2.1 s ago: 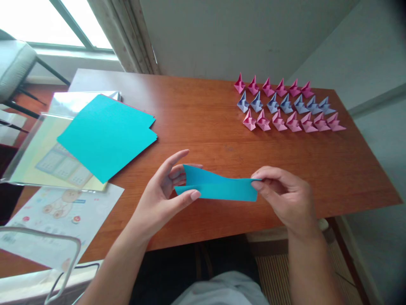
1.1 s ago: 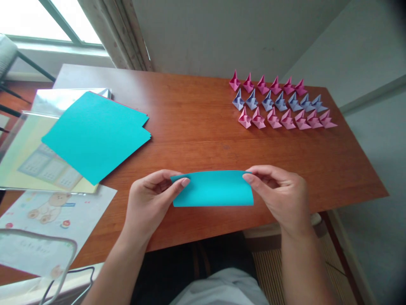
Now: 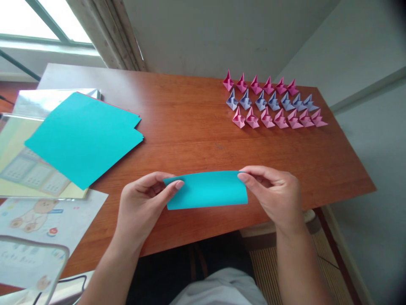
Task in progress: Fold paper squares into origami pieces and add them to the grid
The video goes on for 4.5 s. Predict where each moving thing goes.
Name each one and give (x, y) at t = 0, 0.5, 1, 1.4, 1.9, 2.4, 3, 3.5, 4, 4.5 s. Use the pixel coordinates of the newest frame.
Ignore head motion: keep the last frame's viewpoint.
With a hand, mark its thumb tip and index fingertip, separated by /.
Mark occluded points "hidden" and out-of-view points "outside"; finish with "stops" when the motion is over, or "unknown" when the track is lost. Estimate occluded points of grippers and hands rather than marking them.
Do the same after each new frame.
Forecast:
teal folded paper sheet: (207, 190) (208, 191) (208, 191) (208, 191) (207, 190) (207, 190) (199, 185) stops
left hand: (183, 183)/(176, 184) (186, 183)/(179, 178) (185, 184)/(182, 176) (187, 184)/(182, 176) (185, 183)/(181, 176) (186, 184)/(180, 176) (175, 179)/(171, 182) (171, 174)/(173, 175) (179, 179)/(189, 179) (188, 188)/(195, 186)
right hand: (237, 175)/(237, 175) (238, 175)/(238, 174) (237, 175)/(238, 174) (238, 175)/(238, 174) (237, 175)/(236, 174) (235, 174)/(235, 175) (225, 170)/(226, 174) (220, 167)/(224, 173) (213, 170)/(208, 178) (209, 179)/(205, 184)

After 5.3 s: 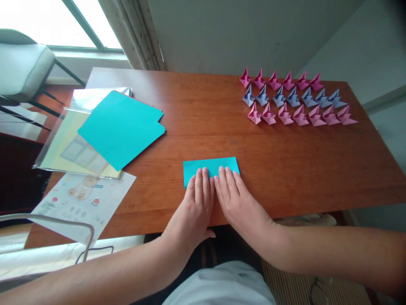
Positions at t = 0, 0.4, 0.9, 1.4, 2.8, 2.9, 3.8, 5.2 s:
teal folded paper sheet: (211, 169) (212, 171) (212, 171) (210, 172) (211, 171) (211, 172) (211, 171) (230, 195)
left hand: (209, 231)/(215, 183) (205, 222)/(214, 183) (211, 225)/(216, 182) (190, 210)/(200, 185) (225, 224)/(217, 184) (220, 225)/(213, 186) (204, 217)/(196, 186) (218, 200)/(212, 205)
right hand: (225, 202)/(205, 182) (252, 204)/(235, 180) (231, 204)/(220, 183) (231, 203)/(220, 182) (251, 201)/(238, 183) (252, 201)/(239, 182) (239, 186)/(226, 175) (232, 180)/(230, 180)

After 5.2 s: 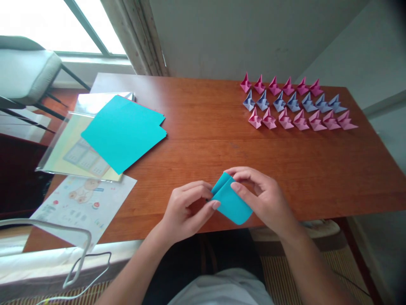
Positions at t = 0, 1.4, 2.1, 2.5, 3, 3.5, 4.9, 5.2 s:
teal folded paper sheet: (231, 200) (220, 207) (221, 207) stops
left hand: (219, 205)/(213, 210) (217, 193)/(214, 200) (218, 194)/(213, 201) (218, 194)/(215, 201) stops
right hand: (233, 184)/(231, 184) (223, 193)/(222, 192) (224, 191)/(223, 194) stops

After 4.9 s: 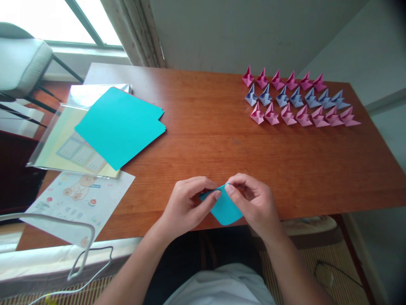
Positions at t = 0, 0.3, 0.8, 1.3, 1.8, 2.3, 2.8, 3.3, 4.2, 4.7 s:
teal folded paper sheet: (224, 206) (224, 206) (221, 204) (222, 198) (221, 197) (216, 197) (219, 189) (221, 185) (228, 176) (231, 177)
left hand: (220, 193)/(217, 200) (221, 194)/(217, 200) (220, 191)/(216, 194) (213, 186)/(209, 185) (209, 180)/(207, 183) (206, 176)/(205, 179) (205, 177)/(204, 184) (207, 177)/(204, 188) (213, 181)/(211, 196) (217, 185)/(205, 204)
right hand: (226, 187)/(225, 191) (226, 187)/(225, 192) (230, 190)/(229, 195) (236, 191)/(234, 192) (236, 187)/(233, 189) (232, 183)/(232, 188) (235, 176)/(234, 180) (238, 172)/(238, 176) (249, 167)/(248, 172) (250, 164)/(250, 168)

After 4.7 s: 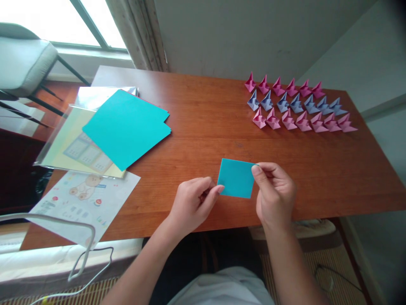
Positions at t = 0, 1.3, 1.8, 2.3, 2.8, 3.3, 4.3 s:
teal folded paper sheet: (236, 179) (228, 192) (226, 194) (223, 193) (226, 199) (222, 186) (224, 181)
left hand: (222, 186)/(210, 205) (215, 184)/(219, 174) (213, 182)/(217, 176) (212, 183)/(216, 181) (208, 183)/(220, 196) (210, 180)/(214, 174) (208, 181)/(217, 171)
right hand: (254, 167)/(254, 171) (247, 174)/(241, 182) (242, 176)/(238, 175) (239, 183)/(234, 178) (243, 180)/(243, 181) (241, 170)/(241, 172) (240, 173)/(241, 167)

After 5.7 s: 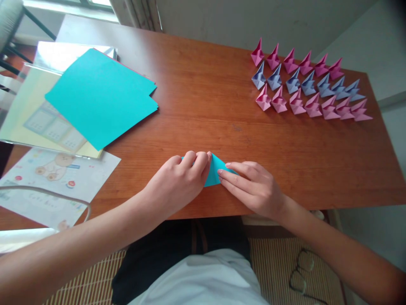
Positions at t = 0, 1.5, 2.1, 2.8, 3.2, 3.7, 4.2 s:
left hand: (200, 169)/(209, 156) (203, 173)/(209, 163) (205, 183)/(216, 166) (212, 187)/(215, 170) stops
right hand: (230, 185)/(219, 188) (228, 188)/(219, 186) (228, 188)/(219, 186) (229, 186)/(218, 185) (215, 150)/(222, 153) (222, 157)/(226, 156) (228, 162)/(235, 160)

